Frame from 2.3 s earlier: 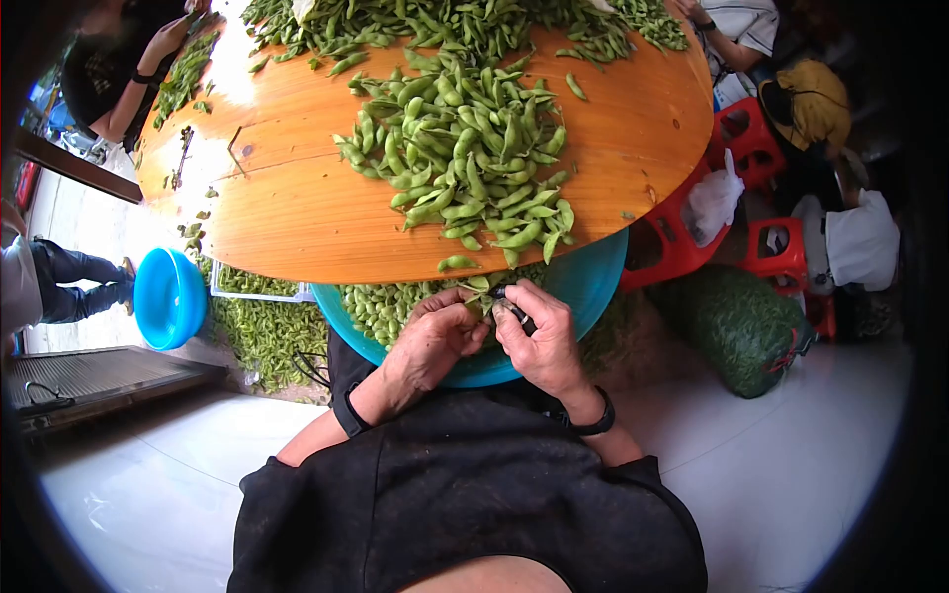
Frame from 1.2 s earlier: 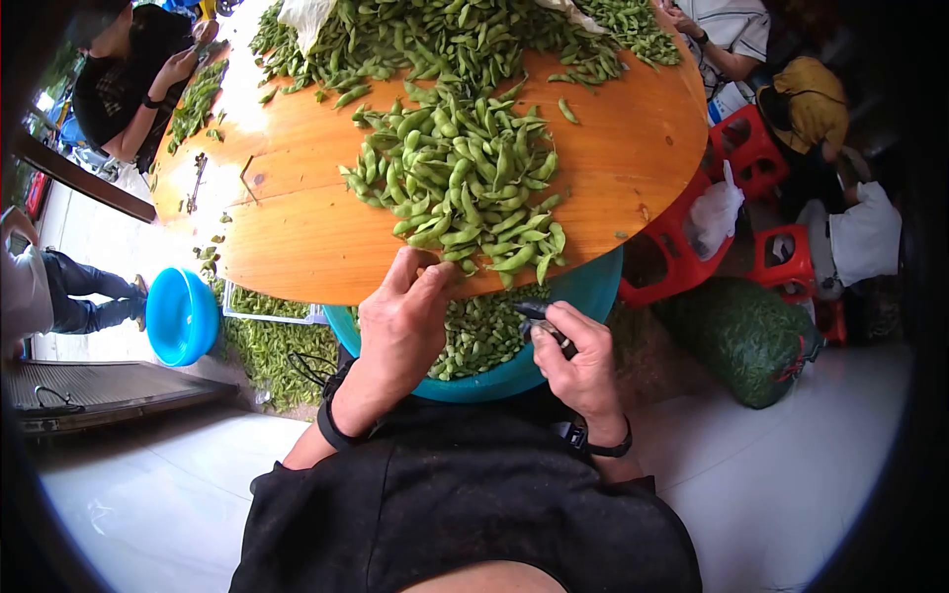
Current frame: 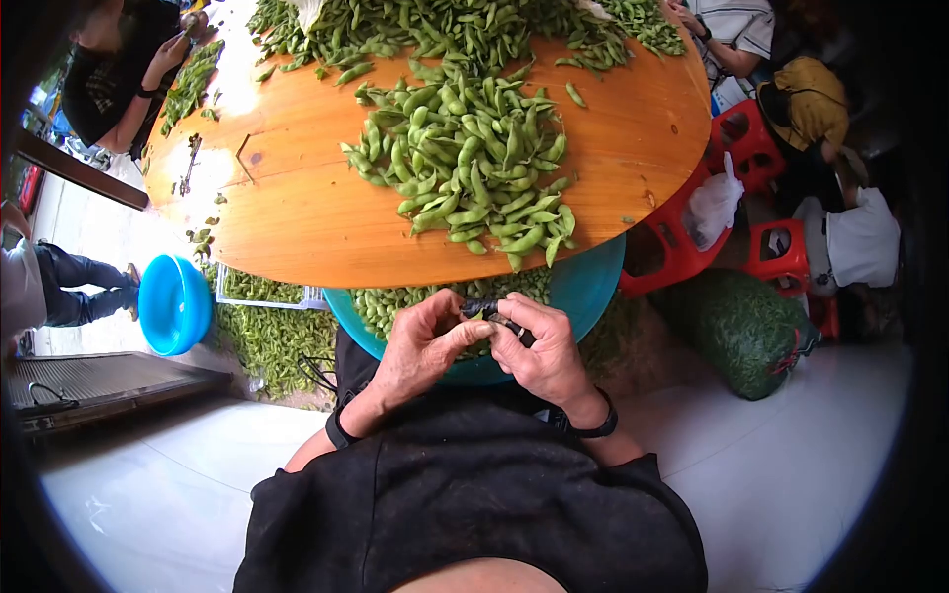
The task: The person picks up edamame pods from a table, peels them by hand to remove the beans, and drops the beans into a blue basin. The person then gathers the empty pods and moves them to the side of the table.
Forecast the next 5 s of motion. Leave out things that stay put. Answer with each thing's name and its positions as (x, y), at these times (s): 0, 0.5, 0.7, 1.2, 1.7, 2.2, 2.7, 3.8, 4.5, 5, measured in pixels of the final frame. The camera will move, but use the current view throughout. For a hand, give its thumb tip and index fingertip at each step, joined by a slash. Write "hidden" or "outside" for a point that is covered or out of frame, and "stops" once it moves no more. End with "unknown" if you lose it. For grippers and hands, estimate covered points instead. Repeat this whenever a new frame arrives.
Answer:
small black pod cutter: (489, 310) (486, 303) (513, 299) (630, 273) (503, 269) (500, 300) (493, 299) (464, 311) (514, 288) (501, 306)
green edamame pod: (486, 325) (479, 314) (498, 309) hidden hidden hidden hidden hidden hidden hidden
green edamame pod: hidden hidden hidden (422, 212) (489, 280) (488, 320) (482, 313) (458, 325) (485, 321) (488, 316)
left hand: (484, 321)/(469, 325) (474, 314)/(476, 319) (478, 331)/(490, 327) (421, 224)/(423, 201) (472, 300)/(475, 286) (477, 322)/(475, 326) (479, 317)/(477, 319) (459, 312)/(472, 319) (474, 324)/(480, 326) (480, 322)/(481, 323)
right hand: (490, 328)/(482, 318) (494, 320)/(493, 310) (519, 316)/(520, 307) (627, 282)/(629, 274) (500, 298)/(491, 283) (510, 322)/(500, 321) (495, 321)/(493, 308) (468, 328)/(471, 315) (494, 333)/(511, 304) (504, 334)/(503, 324)

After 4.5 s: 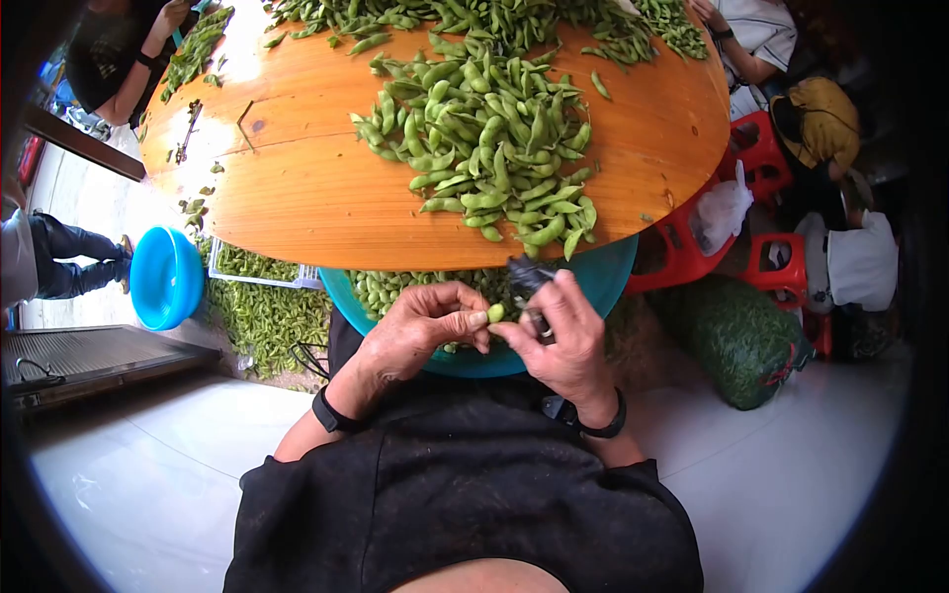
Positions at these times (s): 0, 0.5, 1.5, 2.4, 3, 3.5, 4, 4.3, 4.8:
small black pod cutter: (529, 280) (514, 298) (518, 302) (684, 286) (577, 293) (546, 295) (528, 315) (531, 310) (513, 327)
green edamame pod: hidden hidden hidden hidden (550, 314) (513, 308) (511, 321) (515, 314) (503, 330)
left hand: (484, 316)/(490, 318) (490, 314)/(490, 315) (484, 307)/(467, 309) (537, 279)/(546, 289) (533, 326)/(530, 318) (512, 331)/(510, 330) (515, 341)/(502, 345) (514, 336)/(514, 335) (502, 334)/(492, 326)
right hand: (504, 326)/(525, 297) (515, 328)/(514, 317) (520, 320)/(519, 302) (675, 298)/(683, 282) (567, 312)/(564, 304) (553, 314)/(543, 307) (526, 333)/(519, 324) (528, 325)/(524, 313) (512, 342)/(511, 330)

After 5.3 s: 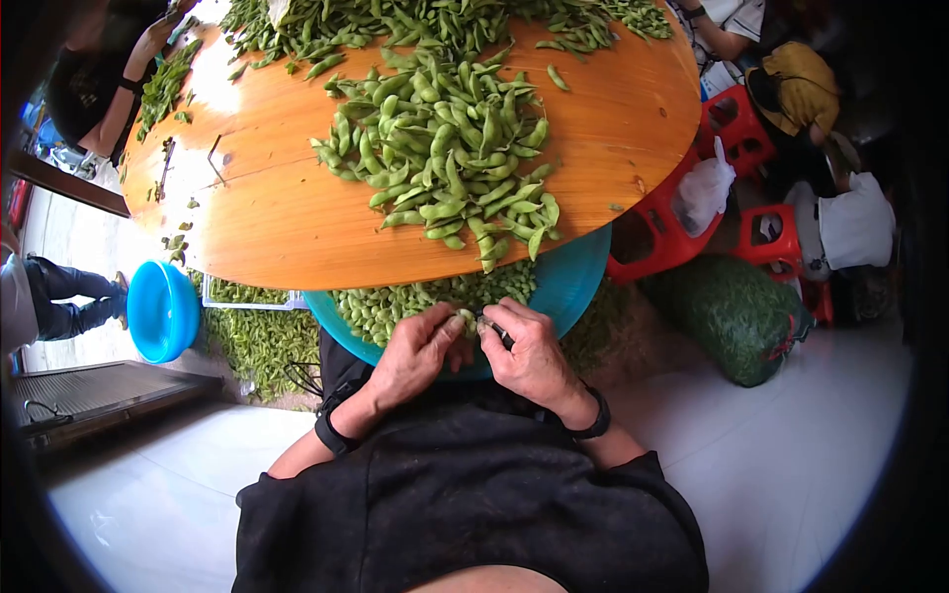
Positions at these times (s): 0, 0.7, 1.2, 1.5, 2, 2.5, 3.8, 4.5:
small black pod cutter: (489, 323) (471, 299) (477, 295) (472, 299) (626, 287) (631, 267) (503, 306) (485, 309)
green edamame pod: (467, 319) (460, 324) (458, 304) (450, 310) (607, 290) hidden hidden hidden
green edamame pod: hidden hidden hidden hidden hidden (484, 258) (489, 317) (487, 326)
left hand: (464, 323)/(467, 323) (452, 304)/(465, 285) (459, 307)/(463, 294) (454, 321)/(462, 291) (461, 324)/(458, 316) (497, 275)/(476, 239) (485, 323)/(478, 328) (489, 318)/(473, 345)
right hand: (486, 328)/(484, 318) (477, 319)/(472, 305) (474, 311)/(475, 300) (472, 317)/(470, 301) (621, 307)/(623, 296) (626, 277)/(631, 261) (505, 328)/(496, 320) (494, 332)/(492, 316)

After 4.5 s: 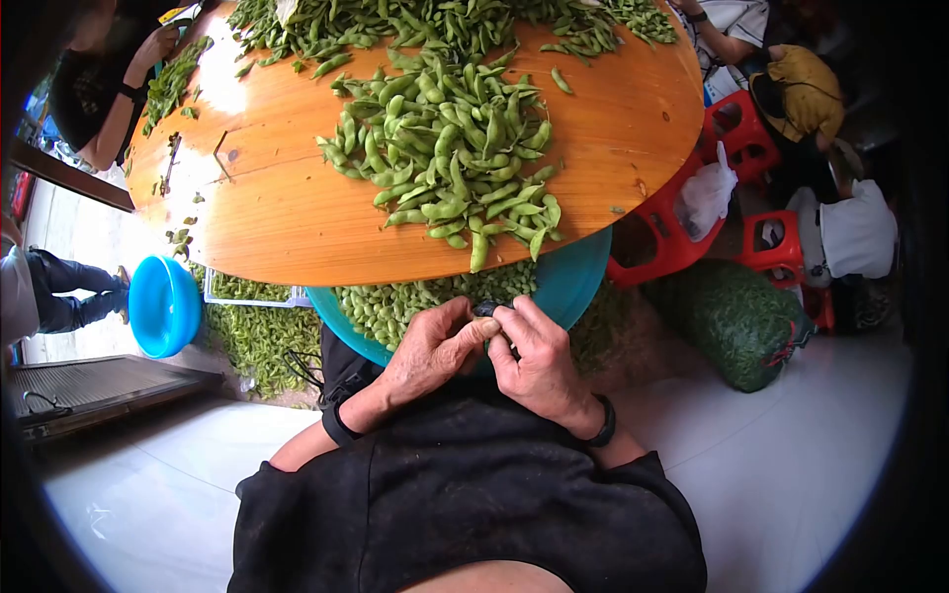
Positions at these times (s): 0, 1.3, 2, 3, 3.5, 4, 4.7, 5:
small black pod cutter: (486, 308) (583, 274) (498, 310) (497, 317) (508, 324) (500, 310) (494, 303) (503, 310)
bunch of green edamame pods: hidden (521, 229) (504, 290) (484, 308) stops
left hand: (490, 317)/(474, 343) (516, 223)/(516, 205) (481, 322)/(476, 316) (464, 341)/(472, 303) (467, 328)/(469, 312) (469, 308)/(466, 325) (460, 304)/(464, 324) (476, 325)/(461, 312)
right hand: (495, 331)/(492, 315) (586, 289)/(586, 277) (504, 324)/(493, 330) (489, 329)/(488, 325) (500, 335)/(497, 325) (495, 319)/(495, 314) (494, 314)/(477, 312) (492, 321)/(477, 316)

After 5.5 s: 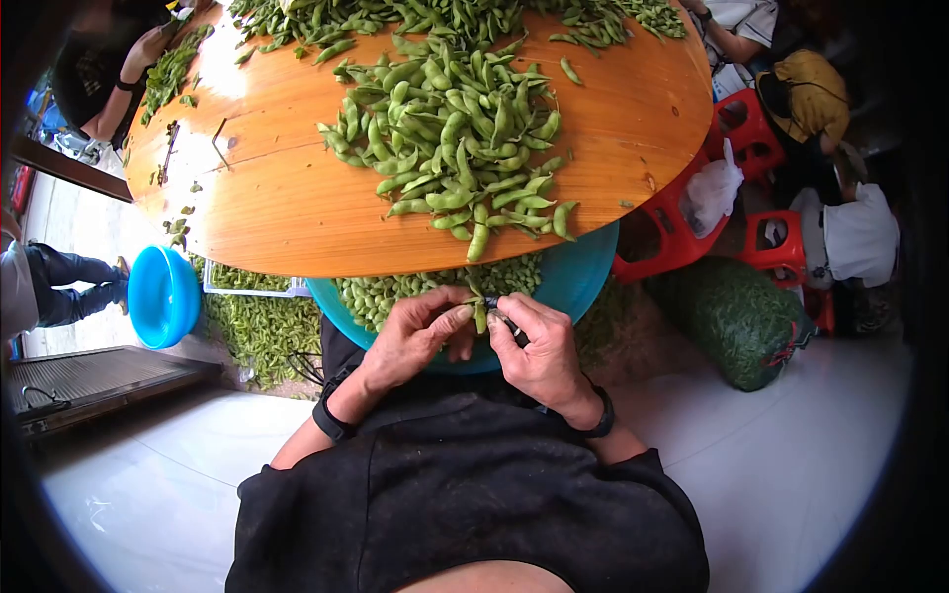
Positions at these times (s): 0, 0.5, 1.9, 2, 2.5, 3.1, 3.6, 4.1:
small black pod cutter: (494, 304) (504, 307) (516, 302) (515, 302) (508, 303) (503, 288) (520, 291) (509, 294)
bunch of green edamame pods: (479, 308) (489, 308) (497, 307) (498, 304) (483, 290) (479, 283) (489, 289) (483, 292)
left hand: (467, 315)/(478, 308) (454, 300)/(457, 281) (488, 324)/(486, 330) (487, 322)/(485, 328) (493, 310)/(488, 335) (476, 298)/(482, 301) (475, 285)/(486, 314) (467, 311)/(484, 315)
right hand: (492, 319)/(494, 310) (512, 321)/(511, 312) (512, 318)/(501, 321) (515, 316)/(503, 319) (503, 312)/(504, 306) (497, 302)/(498, 293) (509, 296)/(504, 303) (505, 311)/(506, 304)

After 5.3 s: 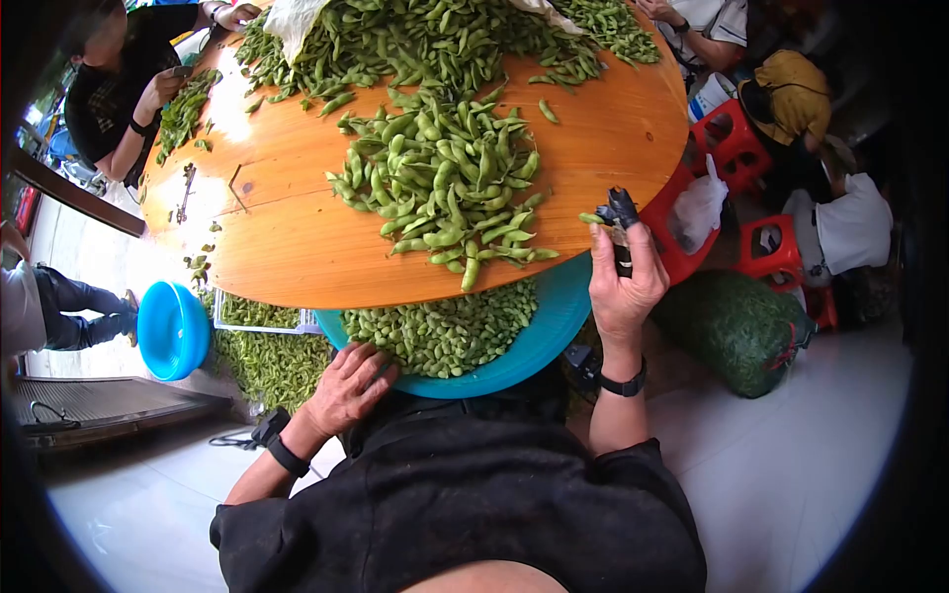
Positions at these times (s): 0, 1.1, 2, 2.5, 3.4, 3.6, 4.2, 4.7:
small black pod cutter: (618, 212) (479, 349) (485, 377) (484, 352) (499, 317) (632, 277) (501, 296) (487, 306)
green edamame pod: (593, 219) (455, 385) (470, 397) (474, 366) (474, 319) (616, 262) hidden hidden
green edamame pod: (470, 274) (470, 274) (470, 274) (470, 274) (470, 274) (470, 274) (468, 280) (475, 315)
left hand: (380, 391)/(393, 367) (446, 391)/(462, 392) (469, 401)/(468, 399) (482, 367)/(468, 354) (479, 332)/(493, 326) (480, 339)/(487, 322) (459, 307)/(447, 292) (464, 336)/(452, 329)
right hand: (594, 228)/(611, 214) (474, 388)/(472, 348) (499, 392)/(493, 380) (493, 370)/(489, 355) (503, 334)/(502, 328) (624, 289)/(628, 275) (506, 319)/(502, 309) (491, 325)/(475, 319)

